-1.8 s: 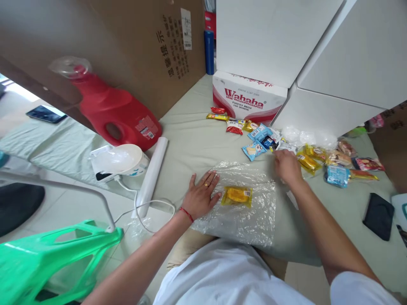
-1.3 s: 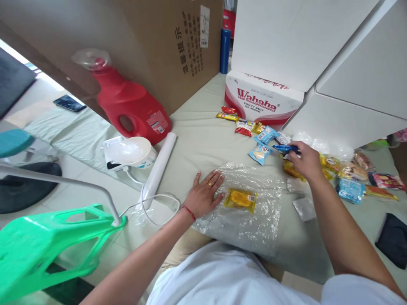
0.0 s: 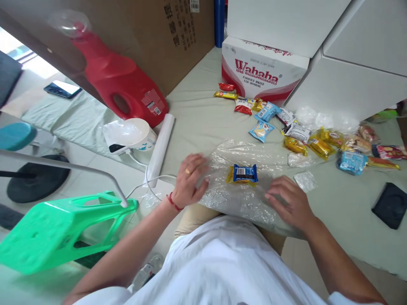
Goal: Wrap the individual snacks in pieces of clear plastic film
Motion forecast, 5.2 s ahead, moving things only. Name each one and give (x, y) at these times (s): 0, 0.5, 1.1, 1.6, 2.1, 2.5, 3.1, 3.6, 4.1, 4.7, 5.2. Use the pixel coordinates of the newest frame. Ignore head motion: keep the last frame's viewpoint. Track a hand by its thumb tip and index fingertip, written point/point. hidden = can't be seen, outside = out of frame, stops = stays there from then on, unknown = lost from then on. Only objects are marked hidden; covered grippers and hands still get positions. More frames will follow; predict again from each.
clear plastic film sheet: (243, 182) (242, 184) (246, 170) (243, 164) (247, 164) (246, 167) (245, 173) (242, 175) (238, 174) (249, 175) (255, 176)
left hand: (210, 182)/(212, 170) (203, 197)/(210, 196) (214, 156)/(213, 159) (198, 147)/(198, 142) (240, 172)/(247, 170) (239, 173)/(245, 170) (235, 177)/(237, 183) (228, 163)/(227, 171) (200, 169)/(199, 160) (235, 169)/(238, 176) (241, 174)/(231, 159)
right hand: (265, 197)/(263, 194) (273, 214)/(266, 213) (275, 175)/(275, 180) (250, 177)/(243, 176) (255, 158)/(251, 153) (249, 149)/(248, 151) (248, 183)/(233, 172) (243, 188)/(231, 183) (250, 190)/(238, 184) (245, 187)/(232, 179) (268, 172)/(272, 164)

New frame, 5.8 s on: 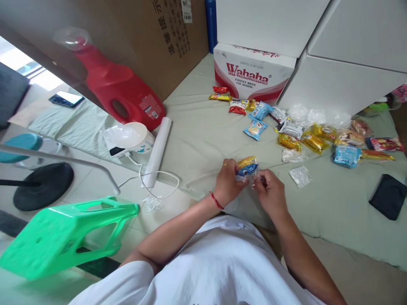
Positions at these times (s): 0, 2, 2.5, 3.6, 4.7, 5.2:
yellow snack packet: (246, 162) hidden (372, 164) stops
clear plastic film sheet: (250, 169) hidden (372, 164) stops
clear plastic film sheet: hidden hidden (300, 115) (245, 170) (238, 169) (238, 170)
left hand: (243, 178)/(238, 172) (206, 178)/(210, 175) (205, 177)/(210, 176) (236, 167)/(234, 170) (234, 172)/(235, 176) (231, 175)/(234, 177)
right hand: (256, 178)/(256, 181) (342, 139)/(339, 138) (303, 109)/(304, 112) (255, 173)/(257, 175) (237, 176)/(236, 178) (242, 175)/(241, 178)

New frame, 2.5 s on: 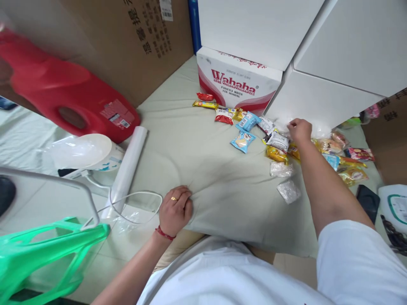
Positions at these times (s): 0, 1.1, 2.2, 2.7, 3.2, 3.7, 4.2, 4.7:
clear plastic film sheet: (287, 127) (233, 192) (225, 191) (225, 192) (231, 198) (228, 192) (232, 197) (229, 196)
left hand: (187, 198)/(193, 196) (223, 189)/(220, 190) (220, 194)/(222, 197) (217, 197)/(220, 199) (213, 186)/(212, 192) (228, 194)/(221, 197) (222, 201)/(217, 185) (223, 193)/(216, 191)
right hand: (290, 122)/(291, 125) (244, 197)/(246, 196) (224, 200)/(222, 202) (229, 201)/(228, 200) (240, 200)/(240, 201) (231, 208)/(233, 198) (250, 201)/(250, 198) (250, 197)/(252, 193)

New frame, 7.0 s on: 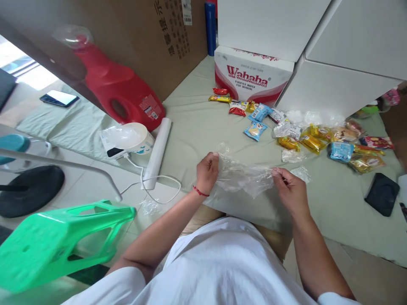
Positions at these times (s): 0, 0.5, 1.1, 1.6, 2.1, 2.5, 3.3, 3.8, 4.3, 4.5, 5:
clear plastic film sheet: (244, 176) (243, 163) (236, 162) (248, 173) (249, 167) (252, 172) (248, 173) stops
light blue snack packet: (256, 130) (256, 130) (256, 130) (256, 130) (256, 130) (256, 130) (256, 130) (256, 130) (262, 152) (246, 167) (247, 166)
left hand: (218, 153)/(216, 165) (219, 145)/(225, 159) (213, 148)/(220, 153) (247, 146)/(241, 140) (223, 141)/(221, 147) (224, 149)/(227, 147) (222, 156)/(221, 146) (236, 154)/(239, 146) (234, 160)/(237, 147) stops
right hand: (273, 172)/(269, 171) (304, 141)/(273, 149) (254, 168)/(256, 163) (259, 177)/(259, 176) (279, 179)/(279, 181) (288, 163)/(287, 163) (264, 197)/(261, 182) (271, 139)/(260, 133) (265, 147)/(257, 140) (250, 160)/(248, 156) (249, 175)/(240, 167)

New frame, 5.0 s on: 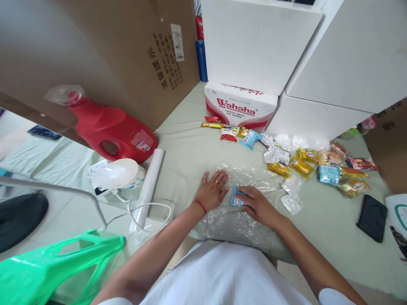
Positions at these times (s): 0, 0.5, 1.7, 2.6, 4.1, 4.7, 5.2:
clear plastic film sheet: (240, 208) (240, 208) (240, 208) (240, 208) (244, 193) (242, 196) (241, 197)
light blue snack packet: (250, 139) (250, 139) (246, 145) (247, 159) stops
left hand: (227, 187)/(229, 175) (227, 188)/(229, 175) (228, 188)/(229, 175) (228, 188)/(230, 175) (218, 185)/(217, 183) (219, 186)/(217, 190) (225, 188)/(220, 190)
right hand: (242, 208)/(233, 198) (273, 146)/(275, 145) (253, 143)/(247, 137) (238, 206)/(234, 192) (250, 172)/(248, 168) (241, 178)/(241, 180) (235, 216)/(233, 219)

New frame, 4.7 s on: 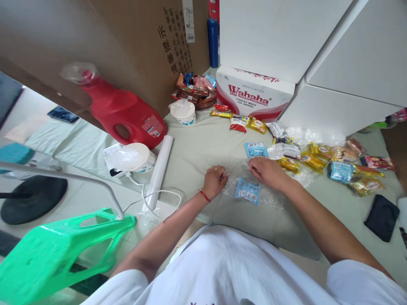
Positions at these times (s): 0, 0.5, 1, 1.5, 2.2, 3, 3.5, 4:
clear plastic film sheet: (249, 186) (249, 187) (258, 192) (250, 183) (265, 187) (265, 187) (259, 194) (259, 194)
light blue snack packet: (247, 191) (244, 184) (245, 187) (249, 182) (265, 185) (265, 185) (258, 191) (258, 191)
small white paper bowl: (184, 113) (184, 113) (184, 113) (184, 113) (184, 112) (206, 147) (244, 167) (240, 168)
crumpled piece of plastic film: (181, 108) (181, 108) (181, 108) (181, 108) (181, 106) (208, 144) (256, 169) (235, 170)
left hand: (226, 175)/(225, 179) (233, 177)/(228, 179) (247, 189)/(238, 172) (249, 206)/(256, 198) (191, 118)/(192, 118) (206, 160)/(208, 159) (238, 180)/(241, 180) (231, 179)/(234, 179)
right hand: (250, 169)/(250, 171) (242, 204)/(239, 207) (269, 194)/(273, 187) (259, 188)/(253, 193) (271, 187)/(269, 186) (271, 187)/(268, 185) (268, 175)/(268, 159) (241, 176)/(238, 171)

